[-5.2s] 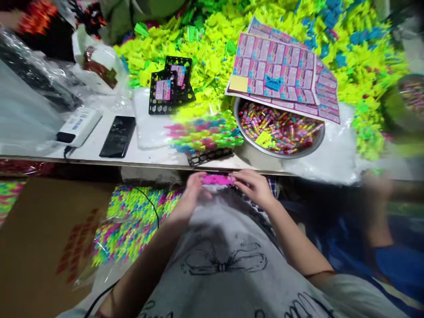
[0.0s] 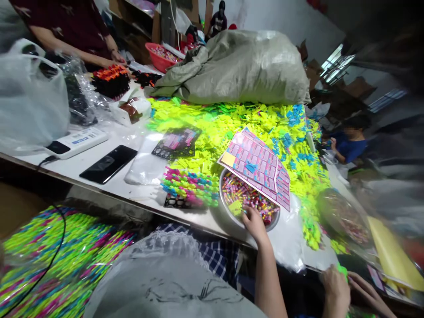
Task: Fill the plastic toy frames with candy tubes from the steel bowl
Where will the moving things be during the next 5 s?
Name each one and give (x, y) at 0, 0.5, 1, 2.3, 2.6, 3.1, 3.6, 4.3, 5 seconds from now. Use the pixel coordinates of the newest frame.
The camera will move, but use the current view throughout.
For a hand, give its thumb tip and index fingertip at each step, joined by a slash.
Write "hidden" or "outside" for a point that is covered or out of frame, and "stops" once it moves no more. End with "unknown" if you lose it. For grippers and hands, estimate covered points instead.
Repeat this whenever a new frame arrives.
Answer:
neon yellow plastic toy frame: (236, 208) (236, 208) (235, 208) (237, 206) (239, 205) (220, 229) (195, 239) (186, 244) (197, 236)
pink-labelled candy tube: hidden hidden hidden hidden hidden hidden (223, 249) (220, 243) (216, 236)
right hand: (245, 214)/(243, 207) (243, 213)/(243, 209) (237, 207)/(240, 210) (239, 207)/(240, 211) (240, 206)/(241, 209) (223, 236)/(220, 234) (230, 237)/(222, 245) (245, 207)/(243, 202) (220, 236)/(218, 234)

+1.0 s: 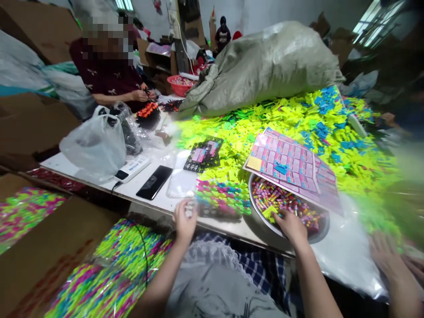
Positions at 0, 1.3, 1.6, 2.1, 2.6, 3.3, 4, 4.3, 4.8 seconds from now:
neon yellow plastic toy frame: (270, 213) (271, 210) (273, 209) (256, 235) (233, 246) (224, 250) (234, 243) (233, 244) (225, 249)
pink-labelled candy tube: hidden hidden hidden hidden (264, 258) (259, 251) (255, 244) (282, 223) hidden
left hand: (197, 209)/(192, 203) (203, 208)/(201, 209) (203, 207)/(201, 208) (238, 246)/(234, 228) (242, 247)/(232, 237) (231, 255)/(225, 242) (242, 248)/(234, 235) (242, 250)/(235, 239) (234, 253)/(228, 243)
right hand: (272, 212)/(277, 215) (275, 212)/(277, 215) (276, 210)/(277, 214) (261, 244)/(258, 242) (270, 245)/(262, 253) (282, 212)/(278, 205) (259, 244)/(256, 242) (277, 223)/(276, 220) (314, 219)/(306, 210)

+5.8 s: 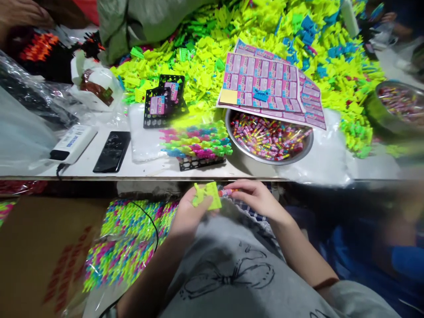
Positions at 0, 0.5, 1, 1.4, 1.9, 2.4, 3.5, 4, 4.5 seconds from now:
neon yellow plastic toy frame: (207, 195) (212, 200) (211, 200) (205, 196) (207, 188) (235, 167) (211, 167) hidden hidden
left hand: (213, 197)/(208, 189) (218, 201)/(215, 197) (215, 198)/(213, 198) (209, 199)/(208, 195) (190, 182)/(192, 173) (188, 188)/(187, 175) (196, 198)/(195, 185) (194, 196)/(193, 184) (193, 194)/(191, 182)
right hand: (231, 195)/(224, 190) (235, 201)/(227, 196) (232, 202)/(225, 199) (224, 195)/(223, 205) (227, 193)/(225, 195) (229, 181)/(229, 177) (208, 174)/(209, 178) stops

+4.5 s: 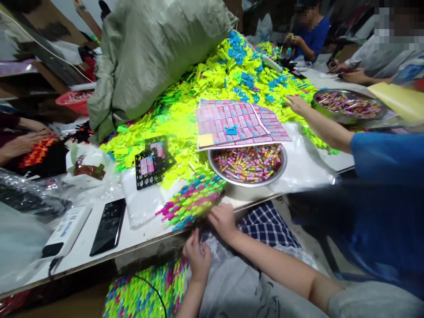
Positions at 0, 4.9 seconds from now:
left hand: (202, 241)/(196, 228) (184, 229)/(183, 220)
right hand: (209, 212)/(211, 217) (249, 168)/(246, 165)

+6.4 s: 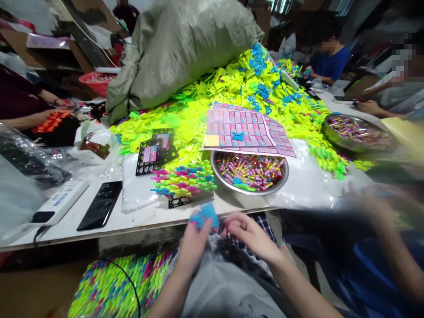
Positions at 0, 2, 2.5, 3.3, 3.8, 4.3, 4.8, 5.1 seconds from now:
blue plastic toy frame: (205, 216) (209, 230) (211, 233) (218, 238) (218, 235) (209, 229) stops
red-capped candy tube: (226, 232) (220, 241) (221, 243) (236, 249) (233, 245) (240, 238) (228, 239) (226, 241)
left hand: (212, 218)/(210, 222) (212, 234)/(217, 239) (213, 237)/(204, 259) (227, 244)/(216, 265) (221, 239)/(214, 263) (217, 233)/(211, 257) (219, 235)/(212, 256) (217, 236)/(210, 259)
right hand: (228, 226)/(226, 224) (224, 241)/(214, 244) (224, 243)/(214, 244) (230, 256)/(223, 253) (230, 249)/(232, 257) (241, 241)/(236, 246) (227, 246)/(223, 238) (225, 248)/(221, 238)

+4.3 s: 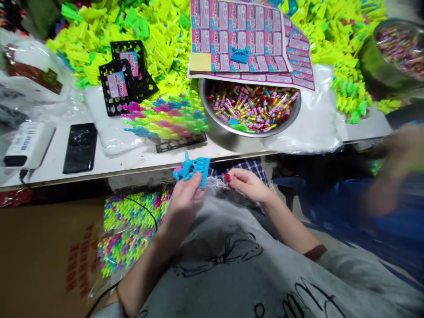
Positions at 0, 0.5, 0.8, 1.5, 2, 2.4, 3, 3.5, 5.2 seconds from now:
blue plastic toy frame: (193, 170) (194, 172) (194, 172) (196, 173) (187, 174) (171, 167) (167, 168) (171, 166) (208, 164)
red-capped candy tube: (229, 178) (215, 179) (213, 181) (214, 183) (204, 179) (212, 166) (200, 182) (201, 171) (214, 162)
left hand: (202, 173)/(196, 195) (204, 175)/(198, 194) (202, 176)/(195, 196) (208, 179)/(201, 193) (192, 173)/(190, 194) (179, 166)/(185, 187) (176, 167)/(186, 186) (181, 167)/(191, 185) (208, 161)/(211, 167)
right hand: (229, 180)/(225, 185) (214, 185)/(211, 178) (212, 187)/(207, 178) (217, 190)/(207, 184) (204, 185)/(201, 176) (212, 158)/(212, 163) (190, 177)/(201, 180) (203, 157)/(210, 167) (215, 148)/(215, 155)

